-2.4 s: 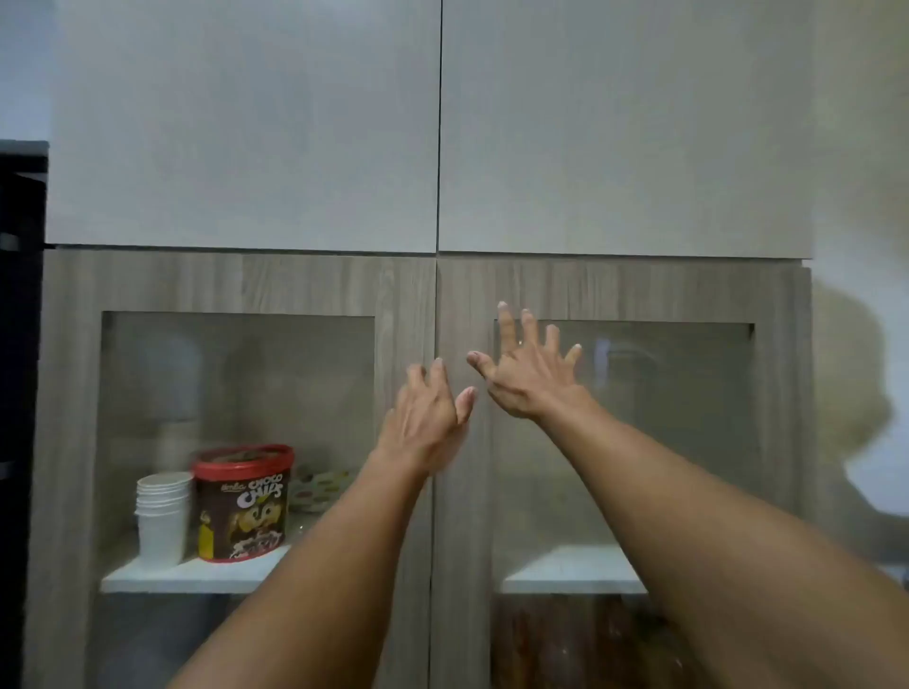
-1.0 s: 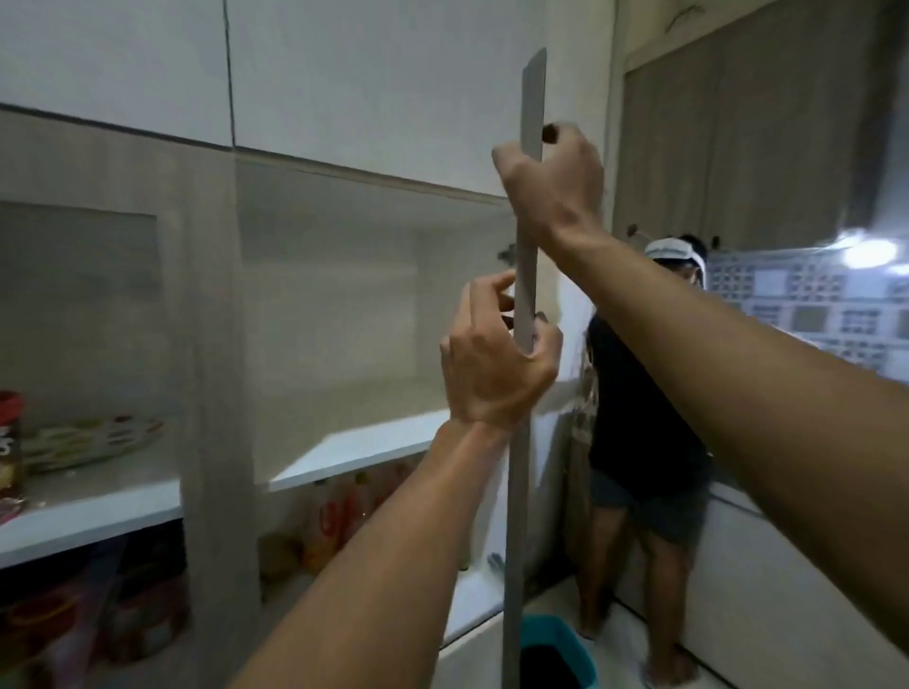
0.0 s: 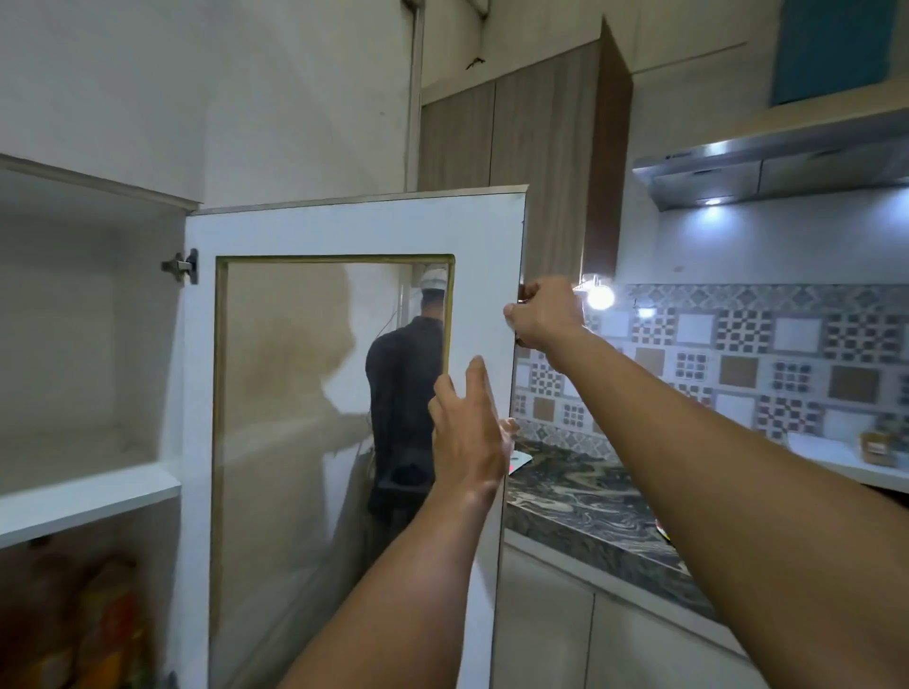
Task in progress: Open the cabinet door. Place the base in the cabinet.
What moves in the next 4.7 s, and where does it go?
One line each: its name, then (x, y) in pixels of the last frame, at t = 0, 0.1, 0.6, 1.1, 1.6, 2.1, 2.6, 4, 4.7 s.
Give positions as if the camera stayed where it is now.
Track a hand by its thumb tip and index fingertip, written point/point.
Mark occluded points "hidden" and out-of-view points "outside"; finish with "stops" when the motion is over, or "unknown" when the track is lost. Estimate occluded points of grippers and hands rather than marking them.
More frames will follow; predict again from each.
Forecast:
glass-panelled wooden cabinet door: (344, 455) (348, 459) (324, 516) stops
left hand: (510, 417)/(480, 354) (511, 418)/(482, 354) (296, 425)/(267, 372) unknown
right hand: (508, 312)/(511, 308) (511, 317)/(513, 307) (332, 332)/(346, 303) outside unknown

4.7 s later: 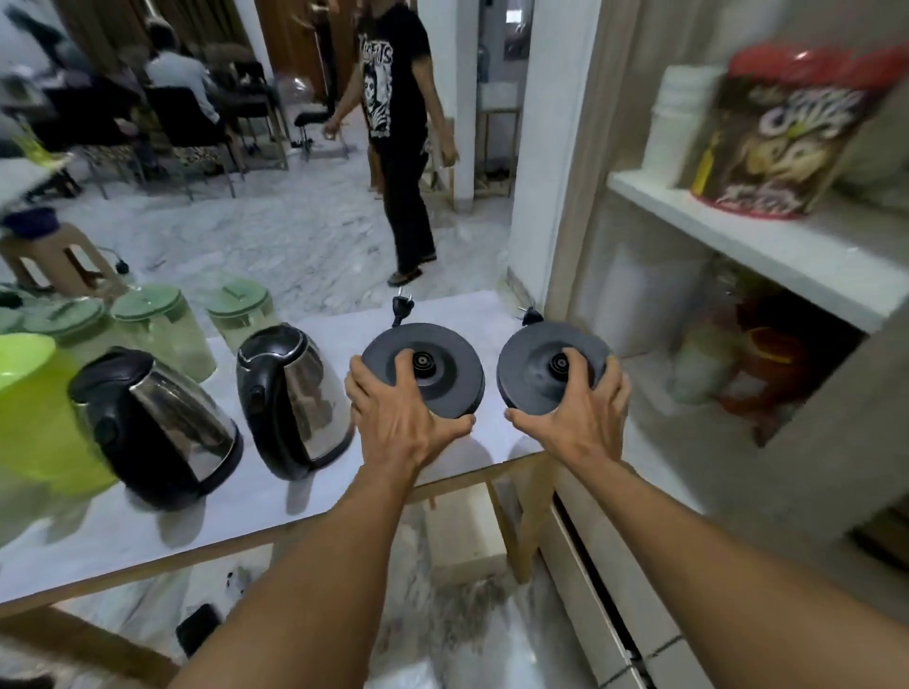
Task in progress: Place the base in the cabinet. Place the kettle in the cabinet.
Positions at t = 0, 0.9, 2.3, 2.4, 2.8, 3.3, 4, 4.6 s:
round black kettle base: (423, 369) hidden outside outside hidden hidden hidden hidden

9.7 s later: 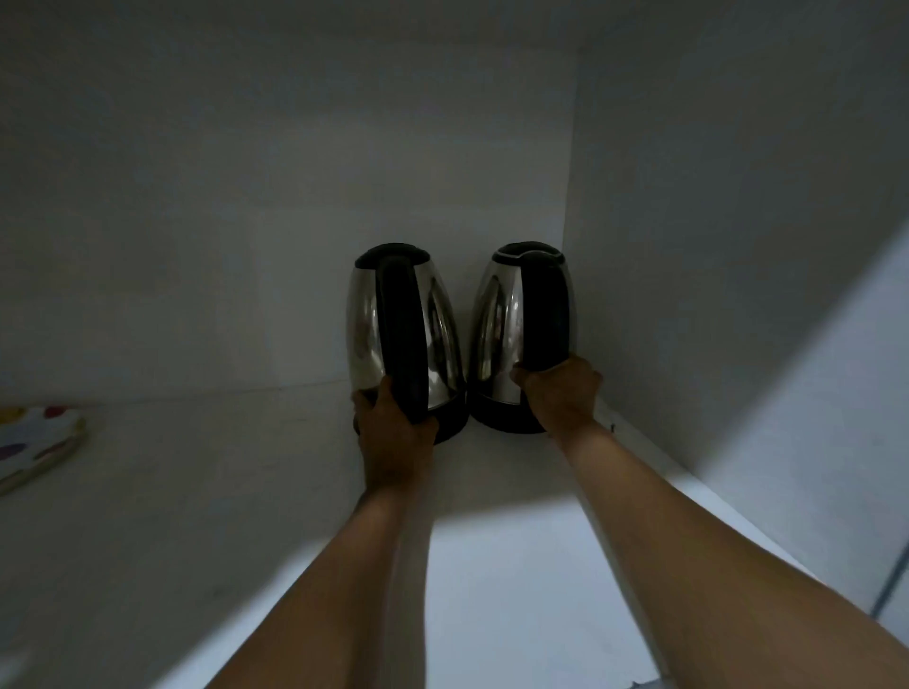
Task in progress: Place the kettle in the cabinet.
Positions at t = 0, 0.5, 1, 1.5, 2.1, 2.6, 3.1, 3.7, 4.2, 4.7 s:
round black kettle base: (511, 416) (509, 403) (523, 400) stops
left hand: (428, 421)/(400, 374) (436, 411)/(402, 389) (399, 464)/(358, 439) unknown
right hand: (510, 366)/(534, 365) (515, 366)/(533, 369) (522, 421)/(583, 389) unknown

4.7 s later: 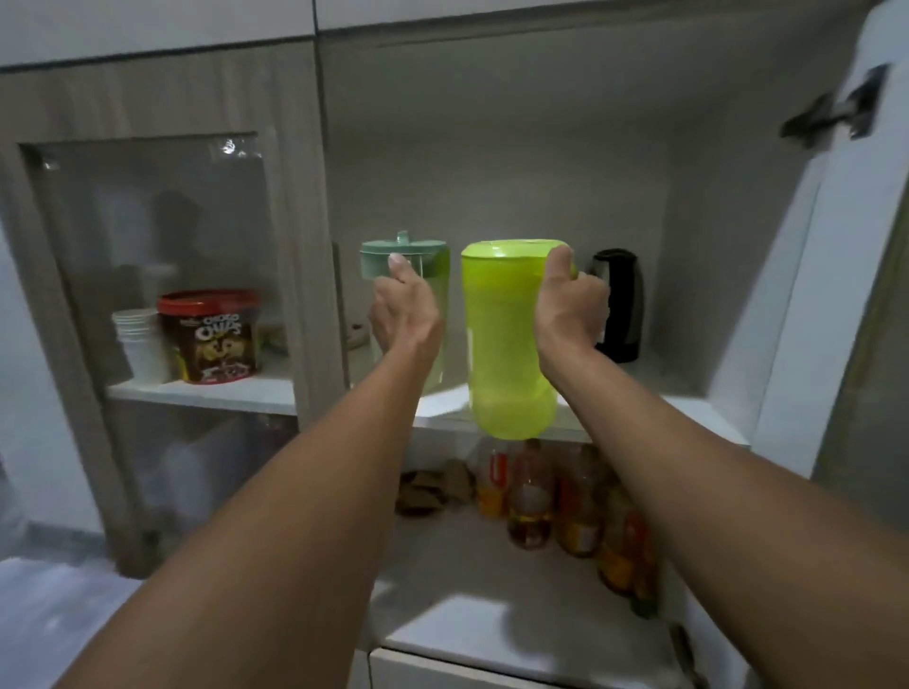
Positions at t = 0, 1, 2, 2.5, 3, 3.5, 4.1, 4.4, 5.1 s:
large lime-yellow pitcher: (511, 337) (458, 301) (464, 292) stops
left hand: (388, 255)/(405, 282) (397, 285)/(404, 301) (423, 302)/(412, 311) outside/(1, 430) unknown
right hand: (570, 246)/(554, 294) (475, 249)/(467, 275) (473, 301)/(491, 304) (113, 403)/(160, 391) unknown

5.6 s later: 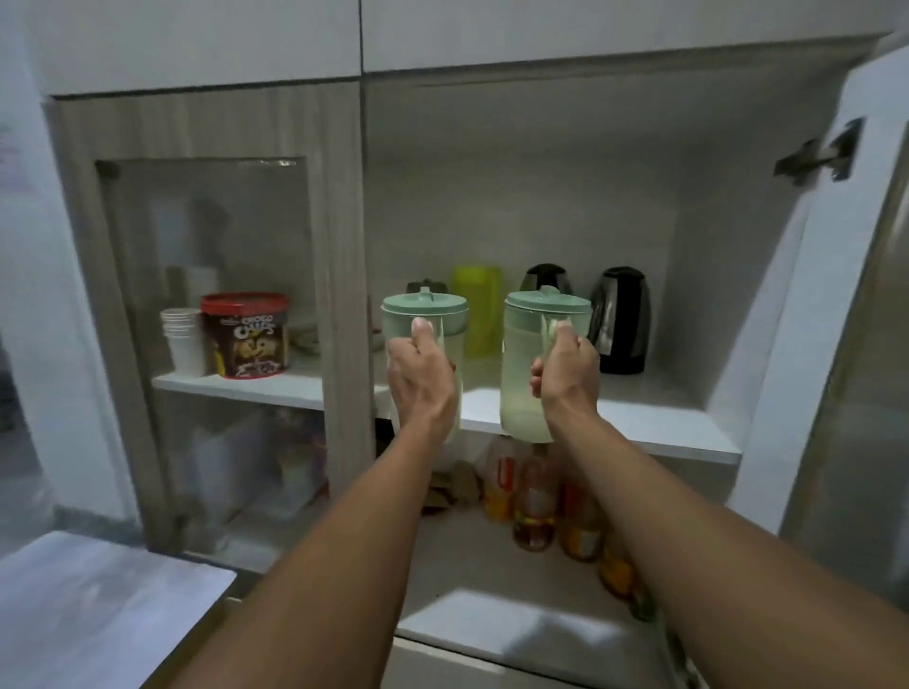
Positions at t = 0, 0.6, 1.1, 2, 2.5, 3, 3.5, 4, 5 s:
translucent pitcher with green lid: (425, 362) (401, 329) (398, 319) (396, 310) stops
translucent pitcher with green lid: (541, 362) (474, 333) (453, 322) (444, 323) stops
translucent pitcher with green lid: outside outside outside outside outside outside outside outside (253, 400)
translucent pitcher with green lid: outside outside outside outside outside outside outside outside (386, 411)
left hand: (409, 317)/(432, 342) (399, 307)/(408, 324) (394, 302)/(395, 315) (338, 363)/(335, 384) outside unknown
right hand: (568, 323)/(543, 348) (486, 308)/(474, 323) (465, 302)/(455, 314) (416, 347)/(415, 366) outside outside outside outside (394, 351)/(424, 377)

